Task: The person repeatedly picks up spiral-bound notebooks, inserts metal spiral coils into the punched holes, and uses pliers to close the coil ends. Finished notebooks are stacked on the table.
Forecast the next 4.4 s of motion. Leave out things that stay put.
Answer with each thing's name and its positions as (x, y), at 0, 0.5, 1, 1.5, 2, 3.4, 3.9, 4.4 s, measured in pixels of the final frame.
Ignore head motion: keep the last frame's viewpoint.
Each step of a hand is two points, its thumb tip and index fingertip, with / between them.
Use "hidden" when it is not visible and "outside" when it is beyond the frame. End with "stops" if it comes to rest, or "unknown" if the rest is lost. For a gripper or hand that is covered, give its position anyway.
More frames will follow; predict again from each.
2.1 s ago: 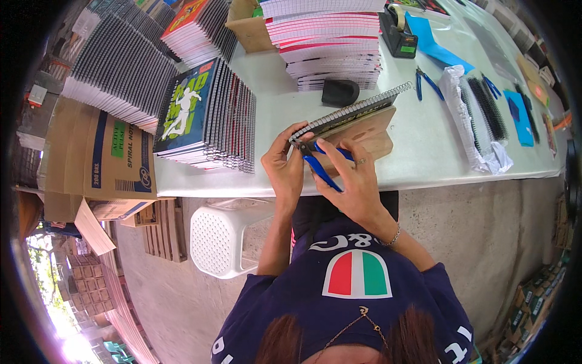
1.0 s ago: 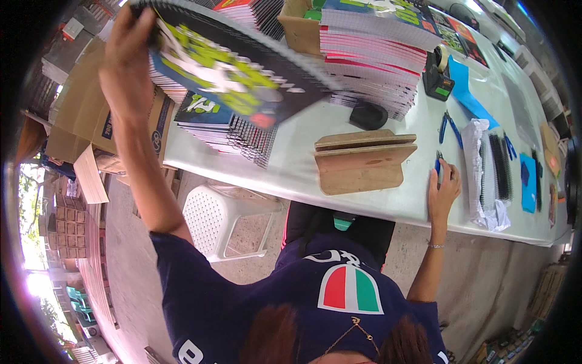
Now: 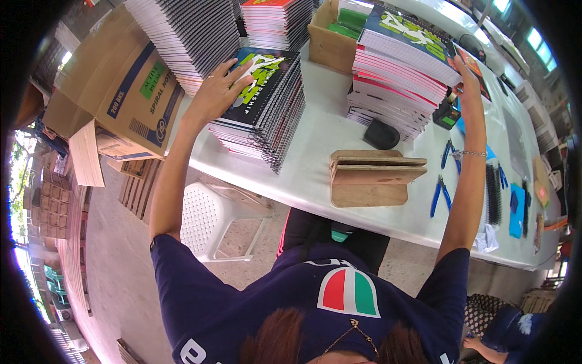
badminton-cover notebook: (411, 36) (460, 49) (466, 163) (361, 161) (362, 157) (370, 152) (363, 161) (363, 161)
metal spiral coil: hidden hidden hidden hidden (479, 182) (435, 185) (443, 197) (447, 193)
left hand: (243, 84)/(253, 72) (236, 85)/(249, 73) (277, 85)/(279, 54) (332, 175)/(323, 141) (331, 154)/(312, 115) (406, 182)/(404, 172) (397, 195)/(400, 186) (394, 189)/(404, 175)
right hand: (459, 58)/(450, 59) (484, 95)/(480, 89) (459, 176)/(464, 168) (436, 179)/(441, 163) (472, 186)/(477, 183) (422, 184)/(421, 173) (414, 198)/(415, 188) (415, 200)/(414, 190)

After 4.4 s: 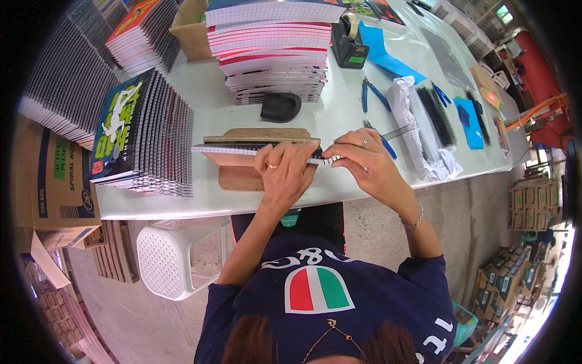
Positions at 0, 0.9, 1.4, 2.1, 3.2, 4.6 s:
wooden slotted stand: (250, 164) (239, 165) (237, 168) (261, 170) (272, 170) (264, 160)
black rubber pad: (280, 106) (282, 113) (340, 126) (327, 152) (297, 124) (300, 108)
badminton-cover notebook: (255, 152) (251, 140) (247, 141) (258, 145) (250, 141) (259, 125)
metal spiral coil: (373, 144) (362, 168) (352, 159) (339, 182) (313, 160) (291, 112)
left hand: (312, 159)/(314, 142) (322, 164)/(322, 148) (320, 163)/(309, 144) (298, 163)/(281, 148) (272, 159)/(253, 116) (233, 120)/(208, 91)
right hand: (337, 165)/(331, 155) (297, 133)/(287, 116) (375, 107)/(354, 125) (345, 165)/(353, 154) (283, 130)/(289, 122) (282, 112)/(310, 96)

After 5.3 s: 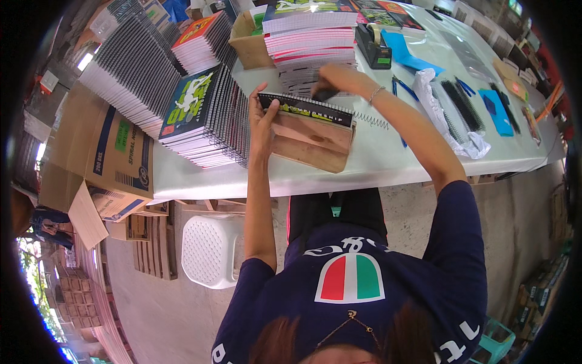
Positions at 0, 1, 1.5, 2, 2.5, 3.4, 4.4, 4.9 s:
blue-handled pliers: (403, 141) (403, 141) (403, 141) (403, 121) (324, 139) (302, 149) (396, 124) (396, 124)
wooden slotted stand: (311, 141) (305, 142) (313, 139) (334, 135) (336, 129) (336, 125) (315, 117) (315, 117)
black rubber pad: (325, 92) (273, 82) (290, 92) (305, 102) stops
badminton-cover notebook: (306, 110) (297, 121) (302, 117) (327, 115) (328, 117) (331, 115) (183, 111) (185, 114)
metal spiral coil: (327, 107) (312, 116) (308, 109) (329, 107) (331, 107) (334, 104) hidden hidden
left hand: (279, 100)/(267, 83) (266, 108)/(257, 91) (273, 105)/(263, 88) (294, 123)/(285, 117) (294, 126)/(291, 116) (287, 135)/(292, 120) (149, 129)/(146, 128) (145, 134)/(154, 130)
right hand: (310, 77)/(319, 81) (268, 76)/(275, 82) (268, 86)/(281, 82) (391, 125)/(400, 114) (319, 151)/(324, 129) (300, 133)/(296, 136) (390, 66)/(393, 58) (339, 4)/(341, 13)

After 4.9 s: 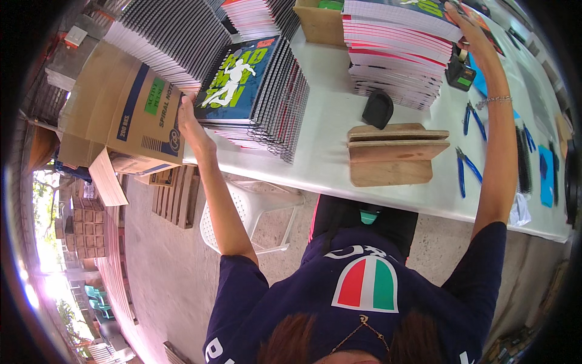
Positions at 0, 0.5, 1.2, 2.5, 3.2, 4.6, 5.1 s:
wooden slotted stand: (393, 156) (393, 156) (393, 156) (393, 156) (393, 156) (349, 151) (347, 153)
black rubber pad: (377, 109) (377, 109) (377, 109) (377, 109) (377, 109) (391, 110) (452, 154)
badminton-cover notebook: (409, 6) (472, 21) (476, 133) (378, 133) (371, 129) (360, 128) (369, 132)
metal spiral coil: hidden hidden hidden (519, 148) (454, 153) (446, 188) (446, 186)
left hand: (183, 99)/(195, 93) (184, 102)/(195, 91) (352, 149)/(328, 116) (376, 156)/(355, 121) (425, 154)/(414, 143) (417, 174)/(421, 158) (414, 167)/(409, 144)
right hand: (446, 7)/(444, 17) (485, 42)/(486, 36) (482, 148)/(490, 136) (522, 139)/(522, 133) (440, 157)/(441, 142) (395, 126)/(394, 114) (480, 168)/(459, 155)

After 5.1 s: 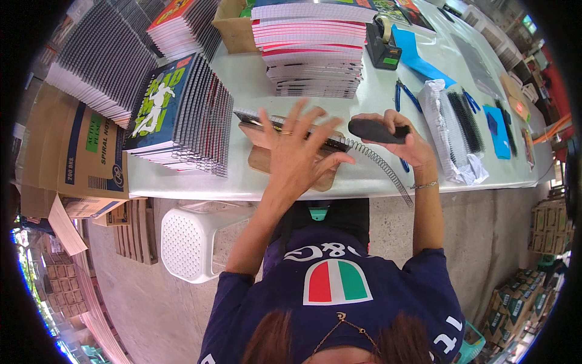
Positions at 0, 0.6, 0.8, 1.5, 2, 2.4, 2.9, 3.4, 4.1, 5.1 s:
wooden slotted stand: (273, 155) (293, 159) (294, 157) (295, 159) (290, 162) (297, 162) (297, 161) (297, 161) (296, 159) (296, 156)
black rubber pad: (376, 131) (368, 156) (345, 144) (333, 137) (309, 153) (299, 121) (302, 118) (290, 118) (289, 88) (270, 91)
metal spiral coil: (382, 164) (397, 180) (371, 181) (365, 174) (357, 183) (343, 161) (330, 161) (316, 151) (309, 130) (300, 126)
left hand: (344, 154)/(334, 132) (320, 154)/(317, 138) (318, 156)/(314, 135) (323, 162)/(302, 122) (317, 156)/(284, 122) (312, 154)/(265, 114) (287, 136)/(256, 109) (278, 134)/(249, 103) (266, 122)/(252, 94) (261, 118)/(247, 99)
right hand: (414, 137)/(390, 131) (394, 181)/(391, 157) (365, 183)/(367, 161) (345, 168)/(350, 149) (333, 172)/(337, 153) (314, 146)/(319, 129) (317, 136)/(317, 124) (316, 127)/(316, 119) (287, 104)/(294, 86) (272, 105)/(279, 93)

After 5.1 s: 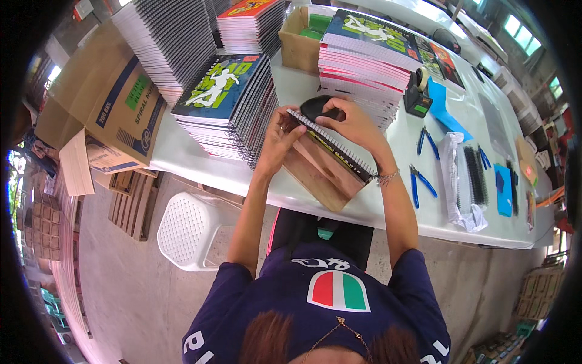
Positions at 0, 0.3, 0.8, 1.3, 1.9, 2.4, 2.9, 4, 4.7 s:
blue-handled pliers: (418, 182) (418, 182) (412, 175) (318, 167) (315, 175) (391, 196) (427, 183) (427, 188) hidden
wooden slotted stand: (326, 171) (344, 171) stops
black rubber pad: (319, 108) (331, 129) stops
badminton-cover notebook: (331, 146) (349, 145) (353, 148) (353, 148) (355, 148) (352, 149) (255, 67) (229, 84) (230, 78)
badminton-cover notebook: (375, 33) (375, 33) (375, 33) (375, 33) (375, 33) (375, 33) (375, 33) (375, 34) (426, 130)
metal spiral coil: (336, 146) (353, 137) (360, 144) (359, 144) (359, 143) (358, 144) hidden hidden hidden
left hand: (306, 130)/(297, 110) (318, 141)/(304, 131) (322, 146)/(318, 139) (318, 152)/(321, 141) (312, 154)/(320, 138) (317, 151)/(319, 134) outside (221, 78)/(225, 65) (305, 142)/(311, 116)
right hand: (318, 120)/(325, 113) (392, 153)/(403, 143) (405, 174)/(416, 161) (311, 173)/(323, 154) (311, 172)/(321, 153) (391, 171)/(393, 164) (422, 182)/(430, 176) (412, 42)/(409, 51) (433, 151)/(439, 140)

